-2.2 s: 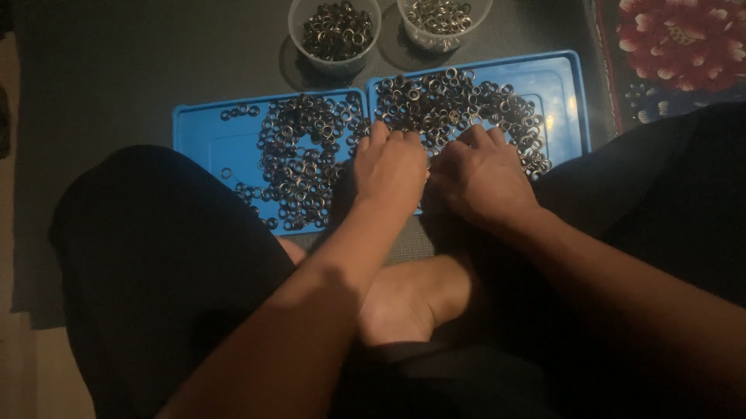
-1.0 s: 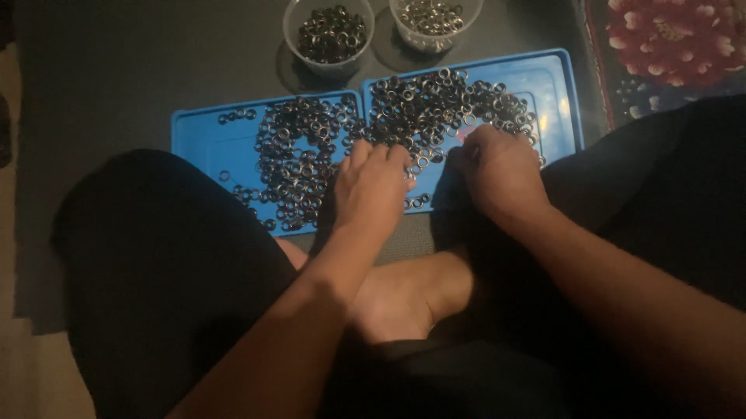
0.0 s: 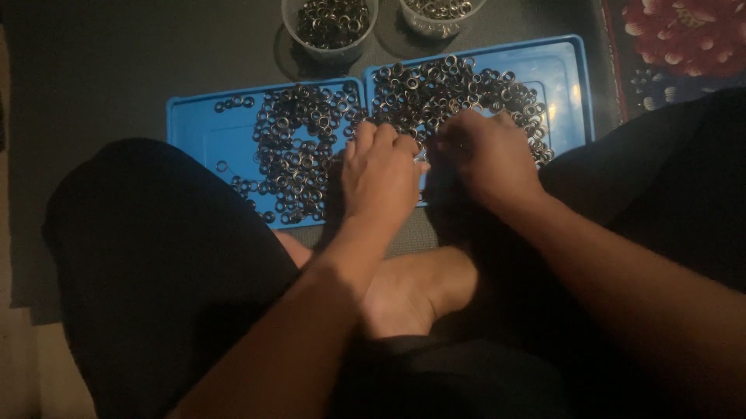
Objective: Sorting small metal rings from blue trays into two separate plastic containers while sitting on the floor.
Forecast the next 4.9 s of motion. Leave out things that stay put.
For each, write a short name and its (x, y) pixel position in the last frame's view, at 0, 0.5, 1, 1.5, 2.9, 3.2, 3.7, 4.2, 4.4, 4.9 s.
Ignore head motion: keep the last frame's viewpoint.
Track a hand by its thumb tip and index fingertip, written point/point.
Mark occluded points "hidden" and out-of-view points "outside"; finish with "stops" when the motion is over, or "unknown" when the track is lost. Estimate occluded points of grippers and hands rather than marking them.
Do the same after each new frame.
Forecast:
left hand: (420, 168)/(410, 160) (417, 167)/(412, 163) (402, 171)/(398, 151) (407, 171)/(404, 162) (403, 174)/(390, 165) (409, 172)/(393, 165) (407, 174)/(389, 164) (408, 173)/(391, 163) (408, 178)/(383, 163) (403, 166)/(388, 169)
right hand: (448, 148)/(445, 137) (435, 161)/(437, 141) (442, 156)/(446, 143) (422, 177)/(425, 160) (437, 162)/(435, 154) (435, 155)/(437, 147) (427, 161)/(428, 146) (424, 169)/(434, 154) (425, 168)/(433, 147) (437, 142)/(446, 126)

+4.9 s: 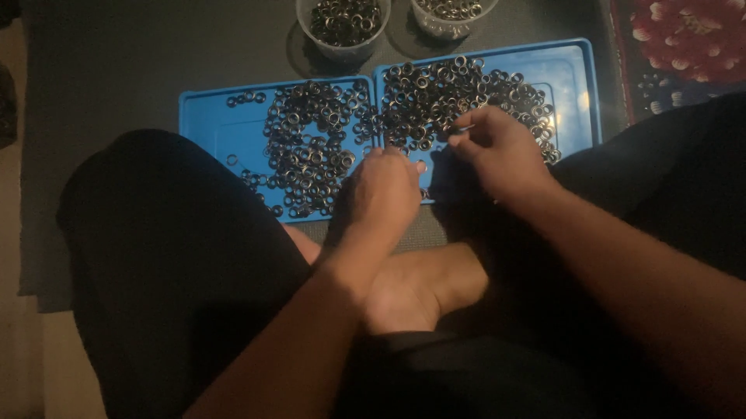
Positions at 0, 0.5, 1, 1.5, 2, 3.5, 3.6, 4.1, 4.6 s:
small bunch of silver metal rings: hidden (372, 157) (370, 164) (372, 166) hidden hidden hidden (396, 176) hidden
left hand: (413, 164)/(397, 168) (371, 151)/(376, 144) (379, 158)/(387, 155) (384, 162)/(390, 161) (374, 157)/(377, 154) (380, 167)/(385, 165) (378, 165)/(383, 164) (412, 185)/(404, 174) (395, 159)/(389, 159)
right hand: (447, 141)/(457, 126) (476, 121)/(466, 140) (446, 157)/(431, 134) (442, 163)/(444, 149) (442, 171)/(431, 137) (415, 181)/(421, 172) (421, 185)/(430, 176) (466, 127)/(470, 119) (446, 156)/(458, 150)

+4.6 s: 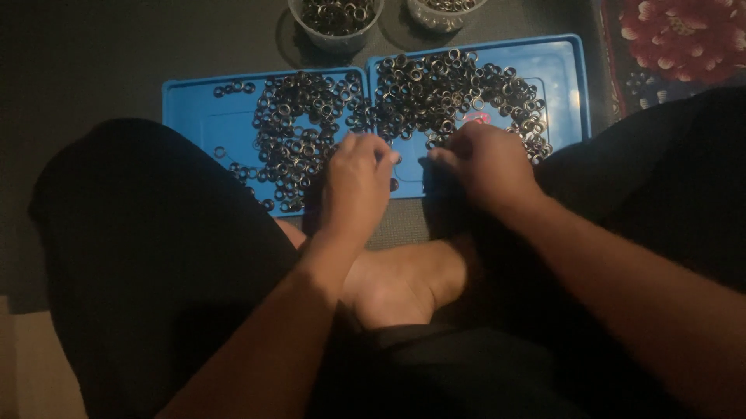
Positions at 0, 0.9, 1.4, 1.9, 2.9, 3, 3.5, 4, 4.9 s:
small bunch of silver metal rings: hidden hidden (495, 140) (490, 137) (480, 131) hidden hidden hidden (465, 50)
left hand: (391, 158)/(385, 158) (423, 174)/(419, 165) (444, 162)/(442, 152) (423, 153)/(417, 147) (431, 162)/(410, 148) (428, 146)/(413, 144) (418, 151)/(417, 150) (419, 150)/(415, 146) (417, 106)/(422, 103)
right hand: (441, 156)/(453, 150) (469, 133)/(475, 150) (494, 121)/(490, 122) (452, 162)/(463, 151) (463, 133)/(467, 129) (466, 143)/(466, 140) (470, 151)/(469, 145) (463, 147)/(467, 142) (447, 73)/(445, 57)

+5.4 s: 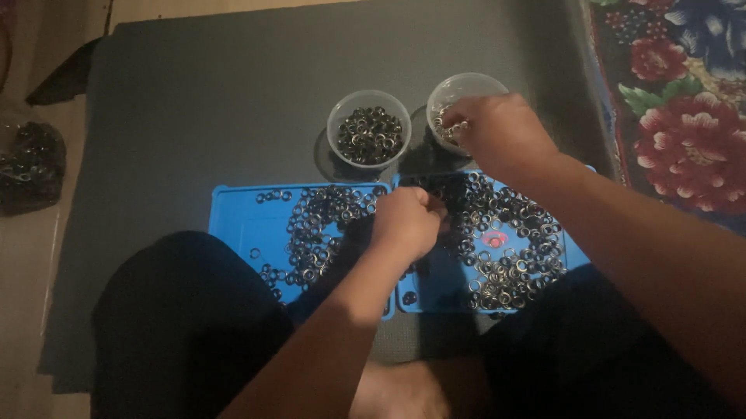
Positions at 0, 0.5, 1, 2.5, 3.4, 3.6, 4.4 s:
left hand: (434, 216)/(436, 216) (467, 145)/(466, 145) (508, 100)/(510, 88) (473, 296)/(456, 247) (461, 297)/(447, 252) (459, 295)/(448, 248) (461, 256)/(460, 255)
right hand: (467, 133)/(454, 125) (525, 209)/(511, 202) (513, 228)/(503, 228) (518, 246)/(507, 245) (499, 238)/(486, 239) (508, 235)/(501, 228) (499, 243)/(492, 230)

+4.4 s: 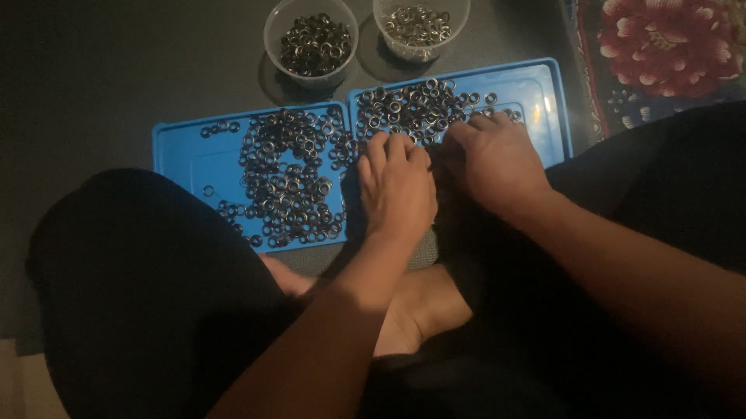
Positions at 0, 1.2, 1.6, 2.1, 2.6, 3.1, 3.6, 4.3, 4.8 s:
left hand: (425, 174)/(424, 174) (408, 157)/(405, 154) (412, 172)/(404, 163) (405, 175)/(404, 164) (406, 175)/(406, 164) (404, 170)/(403, 161) (397, 160)/(396, 159) stops
right hand: (462, 155)/(454, 144) (438, 172)/(433, 162) (435, 179)/(436, 162) (438, 176)/(437, 163) (436, 172)/(435, 163) (434, 178)/(433, 168) (434, 183)/(433, 169) (435, 178)/(436, 163) (431, 188)/(437, 174)

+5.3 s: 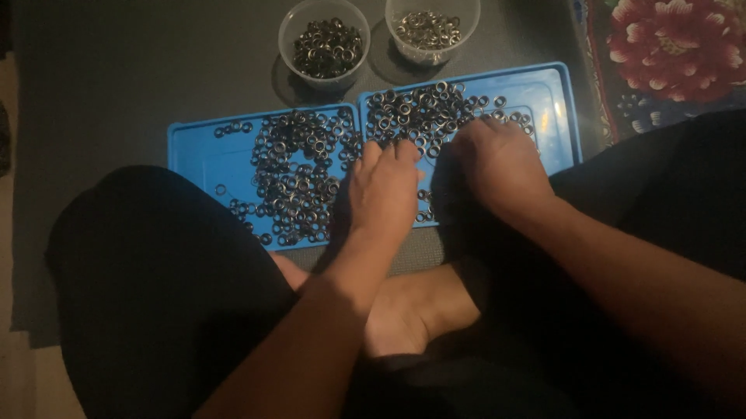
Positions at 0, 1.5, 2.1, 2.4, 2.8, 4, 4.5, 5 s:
right hand: (465, 150)/(458, 142) (460, 165)/(453, 149) (450, 168)/(445, 157) (462, 157)/(454, 149) (495, 124)/(491, 121) (467, 172)/(470, 161) (458, 165)/(467, 162) (459, 159)/(464, 153)

